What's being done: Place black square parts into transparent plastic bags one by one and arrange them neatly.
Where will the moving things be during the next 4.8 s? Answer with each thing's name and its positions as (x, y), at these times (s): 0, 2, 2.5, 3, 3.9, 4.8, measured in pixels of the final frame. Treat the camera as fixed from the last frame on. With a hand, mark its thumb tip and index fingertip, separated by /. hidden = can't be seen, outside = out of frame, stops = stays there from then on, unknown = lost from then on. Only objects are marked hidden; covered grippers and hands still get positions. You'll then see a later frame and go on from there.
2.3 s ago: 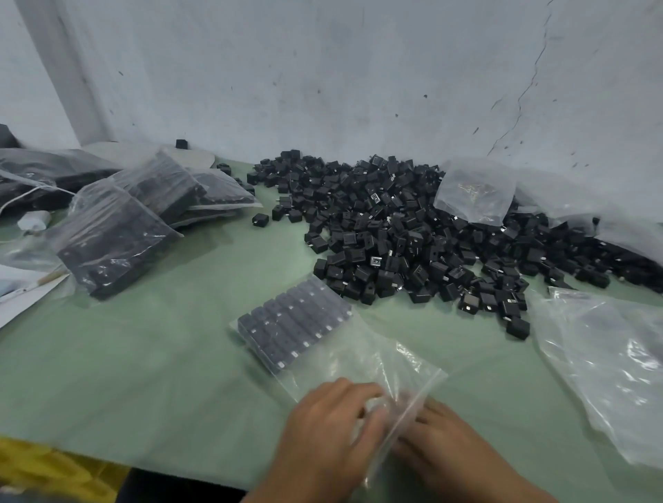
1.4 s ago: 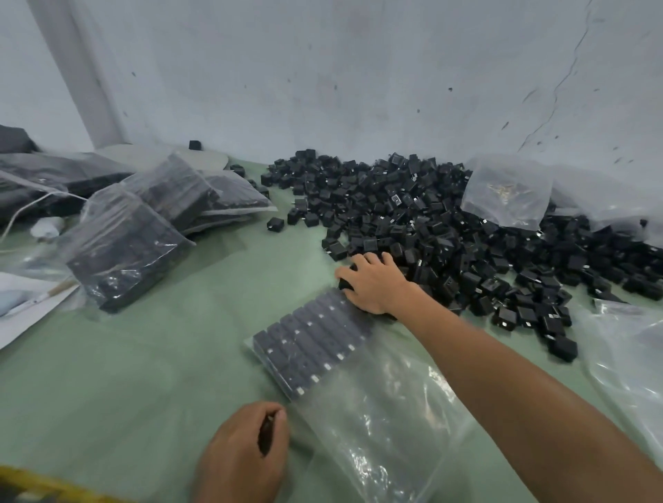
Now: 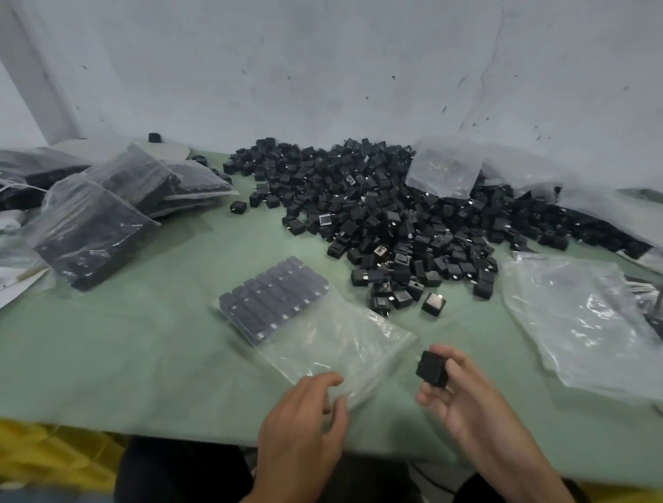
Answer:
black square part: (432, 368) hidden hidden (268, 352) stops
black square part: (434, 304) (434, 304) (434, 304) (434, 304) (436, 391) (309, 331)

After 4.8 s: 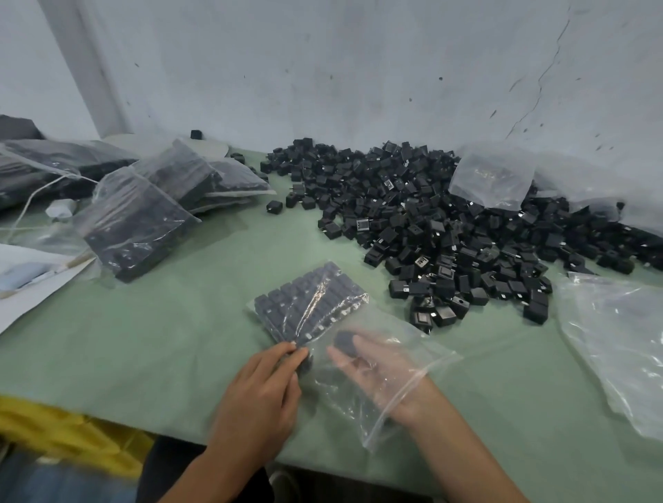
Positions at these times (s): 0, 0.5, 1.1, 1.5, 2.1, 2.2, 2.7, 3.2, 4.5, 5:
black square part: (347, 343) (327, 347) (322, 352) (325, 353) (335, 359) hidden hidden hidden hidden hidden
black square part: (421, 319) (421, 319) (421, 319) (421, 319) (421, 319) (421, 319) (420, 322) (496, 337) (335, 349) hidden
left hand: (292, 379)/(300, 354) (292, 376)/(299, 353) (295, 377)/(300, 354) (299, 379)/(308, 350) (300, 400)/(322, 356) (299, 400)/(322, 356) (300, 400)/(323, 360) (301, 397)/(323, 356) (309, 374)/(325, 339) (321, 371)/(333, 343)
right hand: (348, 341)/(337, 338) (324, 357)/(319, 346) (328, 372)/(325, 349) (328, 351)/(323, 350) (315, 335)/(299, 356) (332, 395)/(312, 380) (422, 313)/(408, 306) (490, 349)/(479, 320) (337, 342)/(331, 337) (427, 441)/(409, 440)

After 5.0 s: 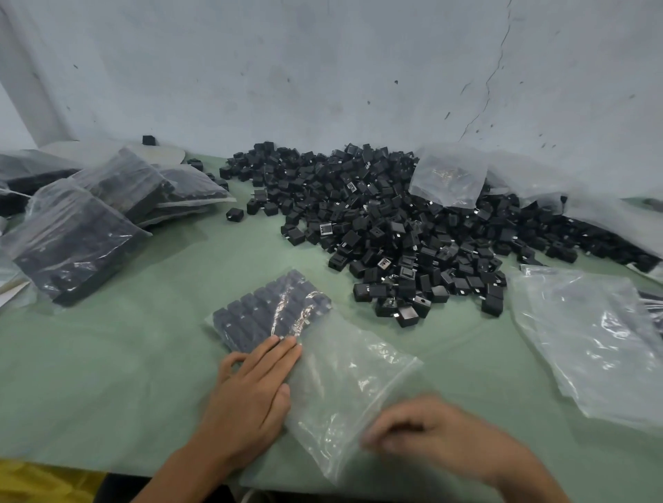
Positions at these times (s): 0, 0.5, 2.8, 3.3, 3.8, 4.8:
left hand: (283, 386)/(297, 355) (287, 385)/(298, 355) (346, 382)/(348, 378) (297, 361)/(309, 336) stops
right hand: (390, 449)/(371, 451) (406, 318)/(402, 303) unknown

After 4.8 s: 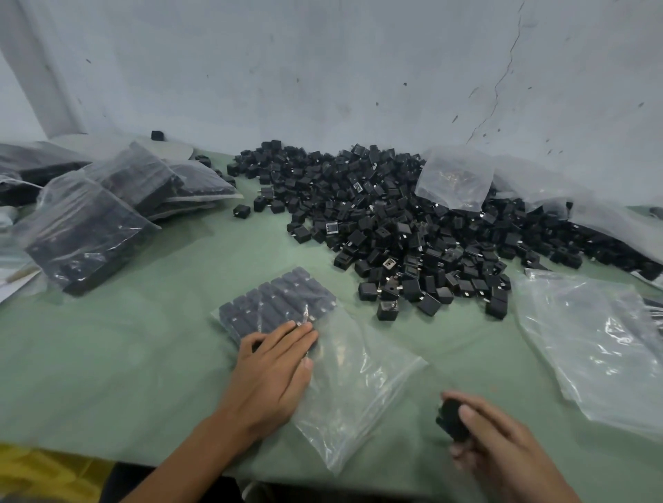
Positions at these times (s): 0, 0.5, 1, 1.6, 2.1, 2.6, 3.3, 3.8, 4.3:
black square part: (452, 418) (335, 371) (335, 353) (335, 336) (324, 339) (330, 333) hidden hidden hidden
black square part: (387, 309) (387, 309) (387, 309) (387, 309) (387, 309) (387, 309) (387, 309) (387, 309) (439, 323)
left hand: (304, 359)/(314, 334) (303, 359)/(315, 335) (300, 359)/(313, 335) (301, 359)/(313, 334) (301, 360)/(313, 334) (306, 366)/(312, 336) (313, 347)/(317, 328) stops
right hand: (460, 417)/(441, 403) (323, 373)/(331, 360) unknown

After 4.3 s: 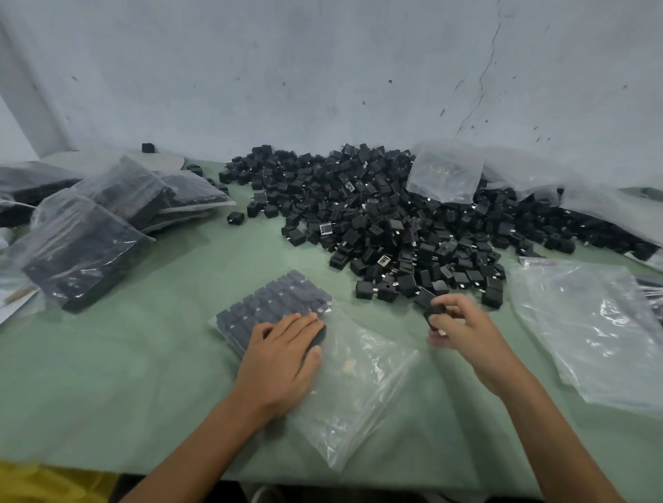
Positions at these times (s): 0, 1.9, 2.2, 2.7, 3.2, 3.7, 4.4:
black square part: (436, 316) (334, 333) (332, 330) hidden hidden hidden hidden
black square part: hidden hidden hidden hidden (442, 302) (381, 411) (348, 326)
left hand: (315, 346)/(318, 326) (315, 349)/(321, 321) (322, 334)/(327, 315) (323, 332)/(330, 311) stops
right hand: (431, 319)/(428, 307) (332, 338)/(328, 315) (333, 331)/(309, 318) (414, 383)/(399, 382) (435, 302)/(434, 298) (380, 420)/(368, 393) (348, 333)/(349, 325)

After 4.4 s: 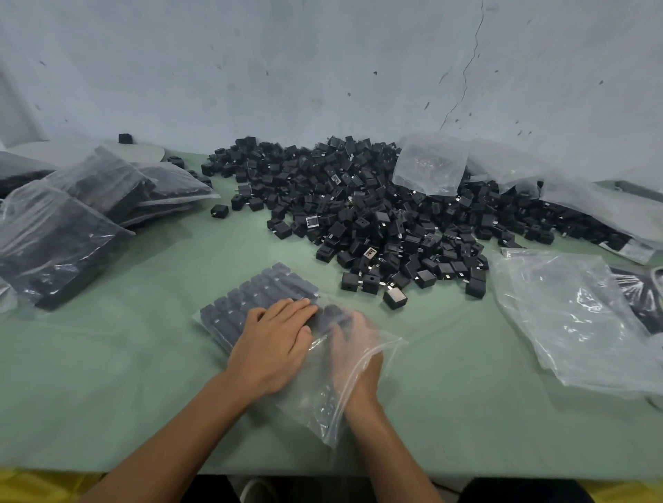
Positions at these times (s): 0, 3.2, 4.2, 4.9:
left hand: (305, 322)/(316, 301) (275, 355)/(252, 321) (267, 343)/(247, 312) (291, 386)/(289, 375)
right hand: (334, 324)/(335, 317) (293, 349)/(313, 313) (314, 401)/(310, 381) (410, 316)/(408, 298)

